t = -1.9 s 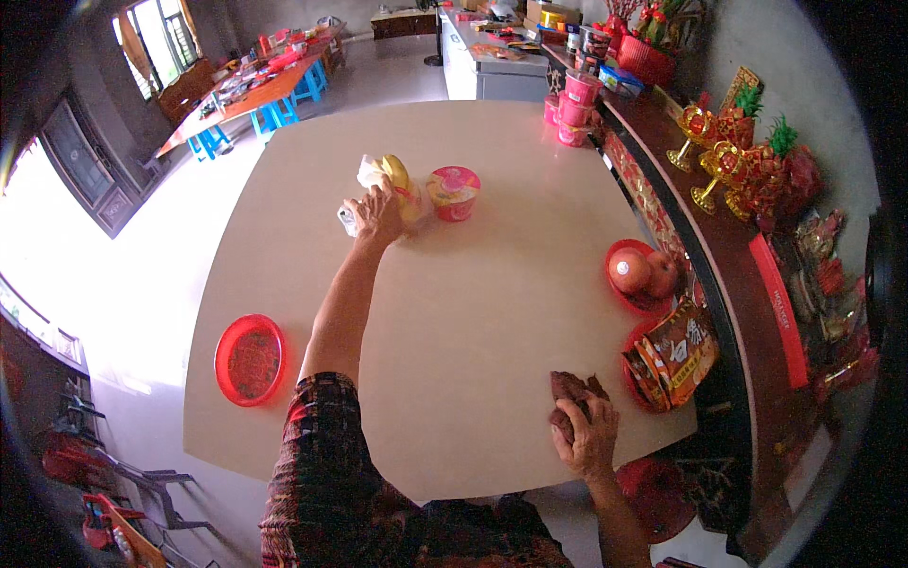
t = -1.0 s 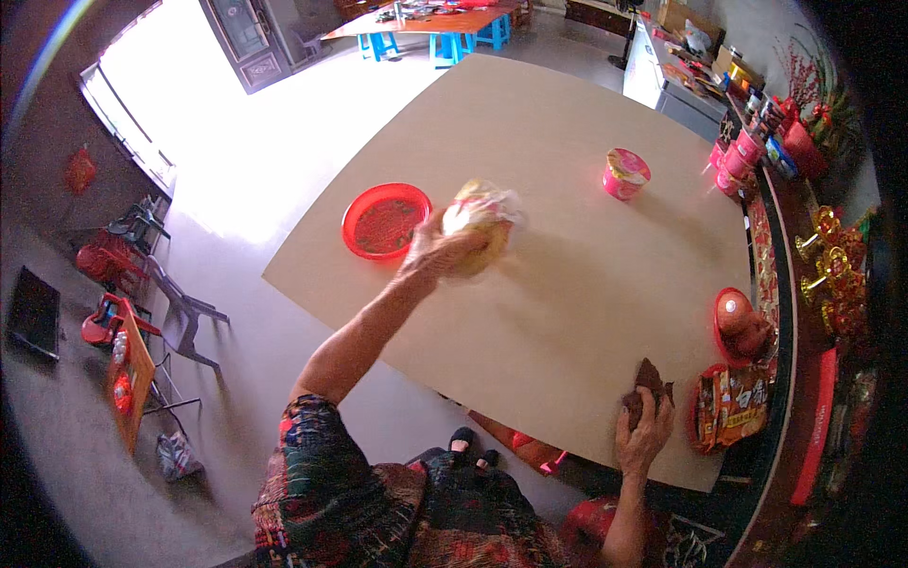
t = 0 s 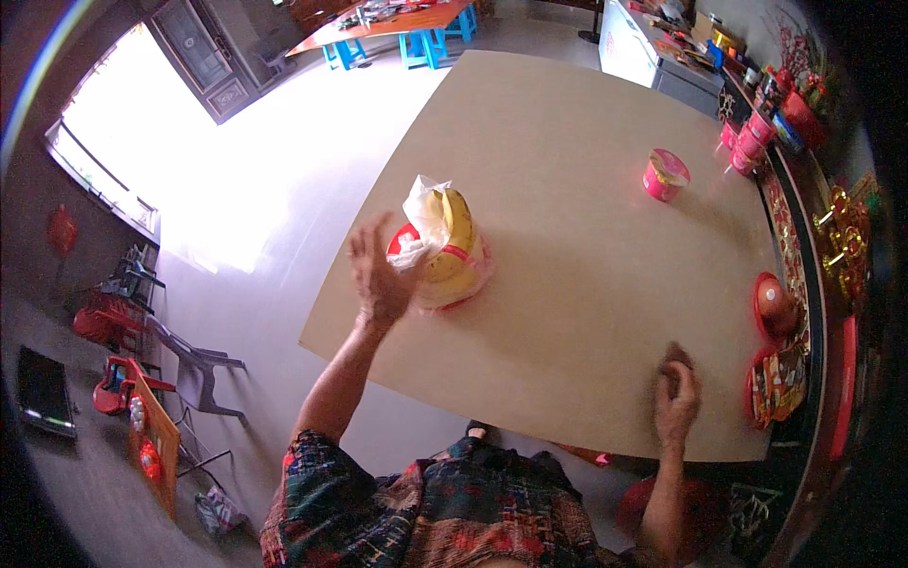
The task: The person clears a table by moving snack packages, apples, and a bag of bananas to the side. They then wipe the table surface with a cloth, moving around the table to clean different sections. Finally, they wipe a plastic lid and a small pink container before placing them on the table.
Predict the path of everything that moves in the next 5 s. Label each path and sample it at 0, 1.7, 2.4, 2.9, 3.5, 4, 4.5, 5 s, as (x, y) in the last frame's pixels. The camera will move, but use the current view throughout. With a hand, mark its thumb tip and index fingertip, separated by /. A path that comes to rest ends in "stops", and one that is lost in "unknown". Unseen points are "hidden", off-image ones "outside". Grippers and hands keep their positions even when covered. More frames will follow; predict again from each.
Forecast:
plastic bag of bananas: (444, 244) (524, 314) (532, 307) stops
red plastic plate: (433, 273) (508, 309) (491, 311) stops
brown cloth: (674, 369) (519, 416) (618, 504) (397, 360) (430, 249) (439, 206) (290, 337) (351, 182)
left hand: (424, 252)/(390, 217) (511, 278)/(512, 268) (422, 259)/(433, 243) (290, 293)/(294, 266) (288, 312)/(293, 268) (286, 310)/(291, 266) (260, 312)/(254, 275) (255, 328)/(250, 285)
right hand: (660, 381)/(670, 365) (535, 397)/(562, 375) (602, 490)/(630, 492) (370, 377)/(384, 346) (411, 267)/(431, 233) (429, 228)/(432, 197) (286, 369)/(284, 324) (346, 202)/(353, 166)

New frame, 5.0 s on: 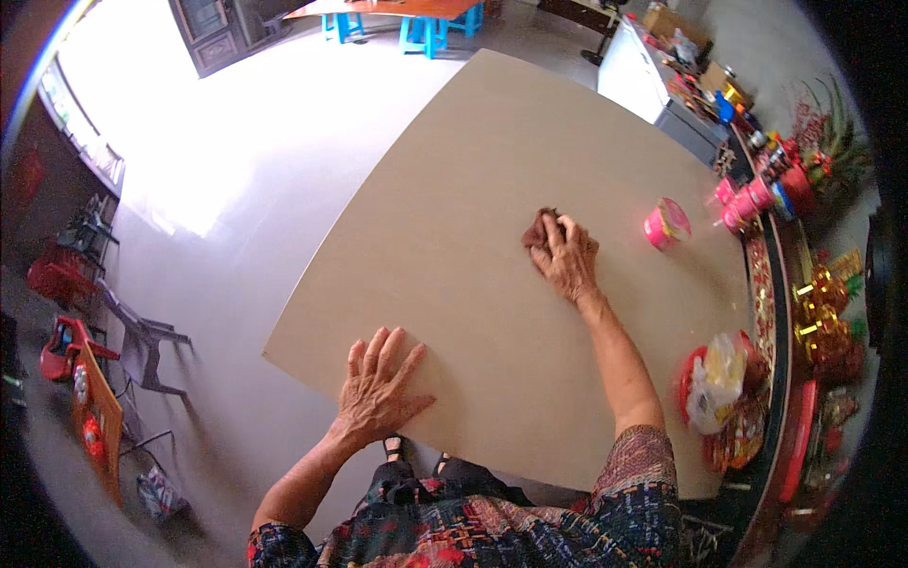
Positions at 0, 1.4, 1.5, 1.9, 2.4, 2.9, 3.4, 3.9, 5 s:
brown cloth: (543, 233) (421, 249) (428, 215) (366, 214) (346, 356) (432, 284) (447, 134) (372, 215) (611, 272)
left hand: (428, 404)/(420, 350) (354, 333)/(323, 294) (354, 335)/(325, 295) (354, 332)/(318, 286) (319, 312)/(303, 288) (342, 336)/(319, 291) (341, 354)/(316, 304) (343, 346)/(318, 290) (335, 342)/(347, 291)
right hand: (533, 253)/(548, 216) (427, 286)/(417, 242) (427, 246)/(425, 207) (354, 241)/(354, 210) (356, 390)/(335, 359) (431, 324)/(423, 279) (434, 153)/(442, 128) (365, 248)/(362, 214) (593, 287)/(618, 266)

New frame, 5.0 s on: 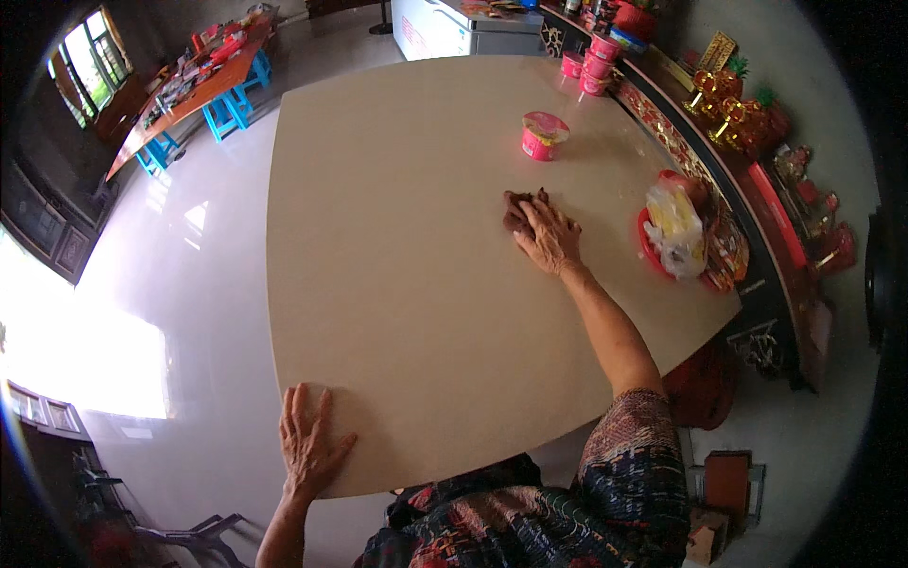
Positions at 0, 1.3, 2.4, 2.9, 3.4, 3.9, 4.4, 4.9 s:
brown cloth: (524, 212) (493, 143) (608, 161) (599, 193) (541, 333) (536, 323) (512, 252) (477, 255)
left hand: (351, 442)/(326, 396) (351, 448)/(319, 407) (417, 385)/(397, 328) (422, 368)/(406, 314) (423, 351)/(408, 305) (424, 347)/(412, 308) (424, 348)/(413, 309) (421, 355)/(410, 315)
right hand: (518, 235)/(527, 202) (477, 156)/(480, 137) (594, 163)/(605, 152) (585, 212)/(593, 189) (528, 371)/(530, 337) (562, 297)/(552, 269) (566, 166)/(550, 144) (469, 276)/(459, 232)

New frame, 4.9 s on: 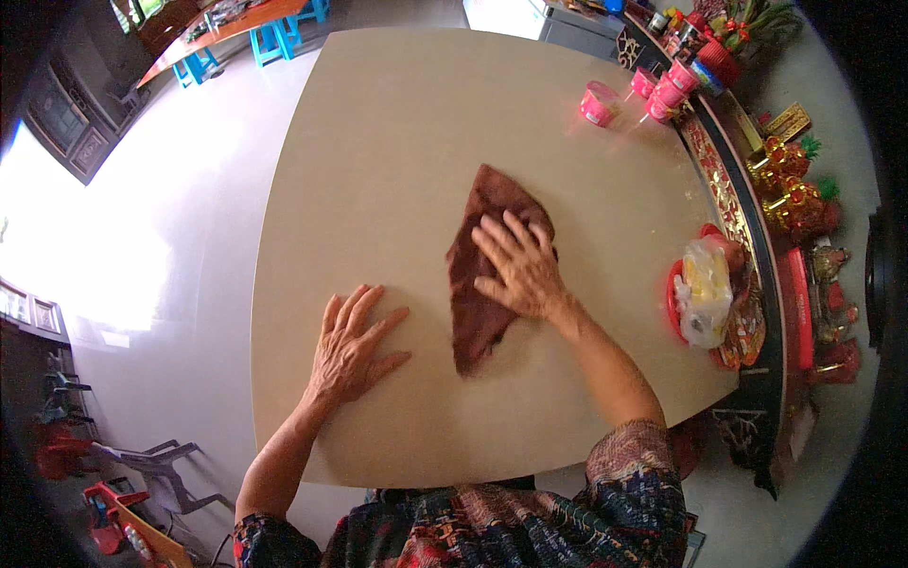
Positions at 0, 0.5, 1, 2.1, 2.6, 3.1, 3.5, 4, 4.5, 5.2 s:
brown cloth: (492, 263) (473, 142) (445, 363) (327, 217) (463, 273) (610, 371) (369, 404) (296, 293) (304, 366) (348, 319)
left hand: (405, 357)/(404, 312) (408, 365)/(404, 317) (404, 350)/(383, 294) (409, 352)/(389, 297) (332, 376)/(318, 330) (301, 412)/(263, 364) (285, 392)/(274, 355) (268, 393)/(286, 363) (276, 380)/(314, 374) (226, 369)/(257, 361)
right hand: (477, 283)/(480, 232) (452, 143)/(470, 119) (445, 406)/(415, 367) (313, 238)/(298, 201) (443, 295)/(441, 253) (593, 377)/(613, 345) (366, 436)/(339, 401) (286, 315)/(281, 290) (308, 401)/(292, 367) (338, 335)/(337, 286)

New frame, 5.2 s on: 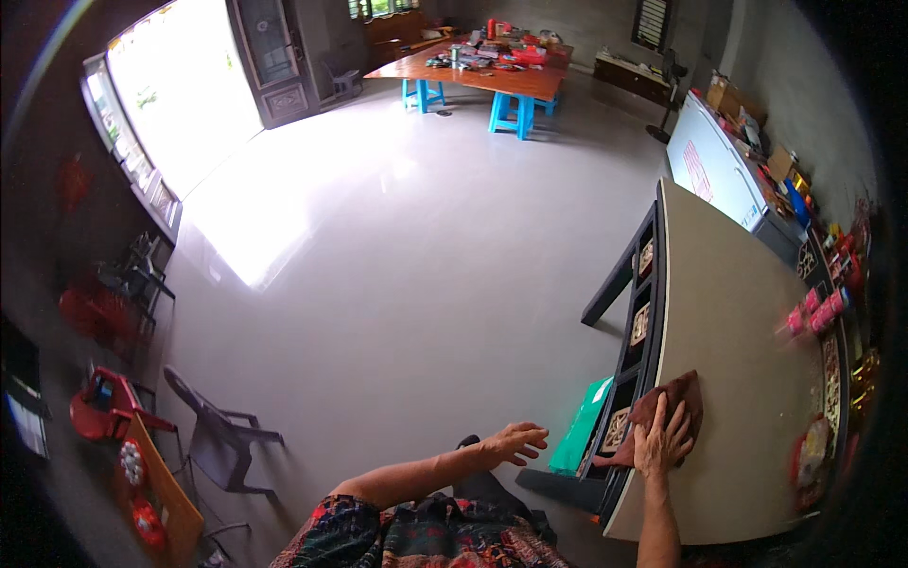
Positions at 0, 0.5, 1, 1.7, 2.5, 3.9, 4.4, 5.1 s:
brown cloth: (660, 422) (678, 340) (680, 277) (738, 356) (763, 308) (741, 252) (748, 288) (679, 215)
left hand: (542, 432)/(546, 431) (571, 355)/(569, 367) (615, 294)/(612, 299) (675, 223)/(683, 209) (663, 229)/(680, 217) (664, 219)/(678, 206) (669, 222)/(683, 209) (660, 178)/(662, 192)
right hand: (637, 432)/(665, 396) (652, 352)/(674, 323) (656, 277)/(678, 257) (734, 345)/(753, 354) (754, 299)/(769, 300) (731, 246)/(743, 239) (734, 278)/(751, 281) (663, 212)/(682, 203)

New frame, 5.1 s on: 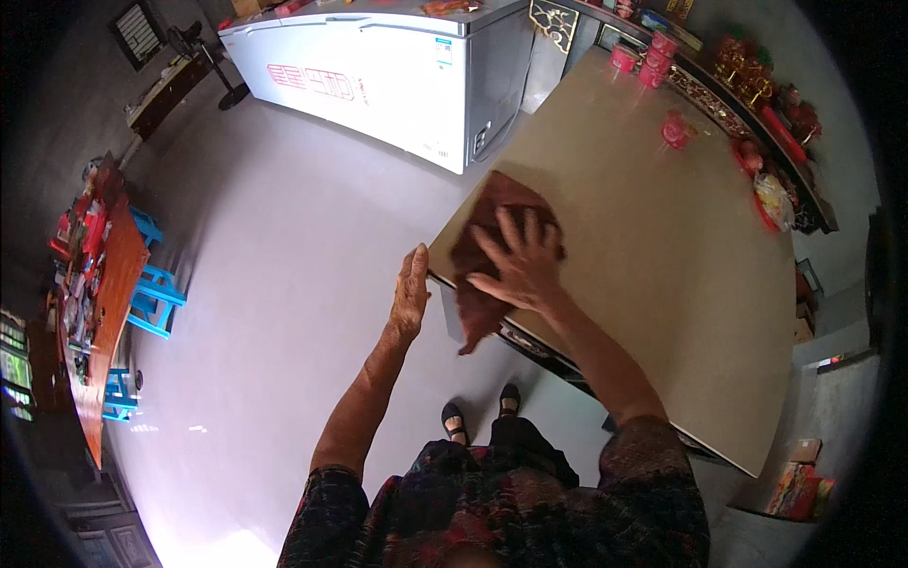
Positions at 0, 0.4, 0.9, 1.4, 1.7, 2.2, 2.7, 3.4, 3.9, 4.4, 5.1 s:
brown cloth: (501, 253) (464, 247) (656, 370) (742, 430) (743, 414) (666, 322) (546, 273) (583, 148) (506, 186) (551, 296) (662, 201)
left hand: (422, 255)/(425, 242) (426, 271)/(405, 255) (555, 312)/(544, 276) unknown
right hand: (479, 279)/(481, 231) (451, 308)/(442, 264) (625, 401)/(641, 371) (732, 429)/(747, 414) (741, 407)/(756, 400) (652, 317)/(675, 295) (516, 299)/(530, 257) (572, 149)/(577, 130) (496, 186)/(492, 168) (536, 324)/(536, 291) (655, 198)/(664, 185)

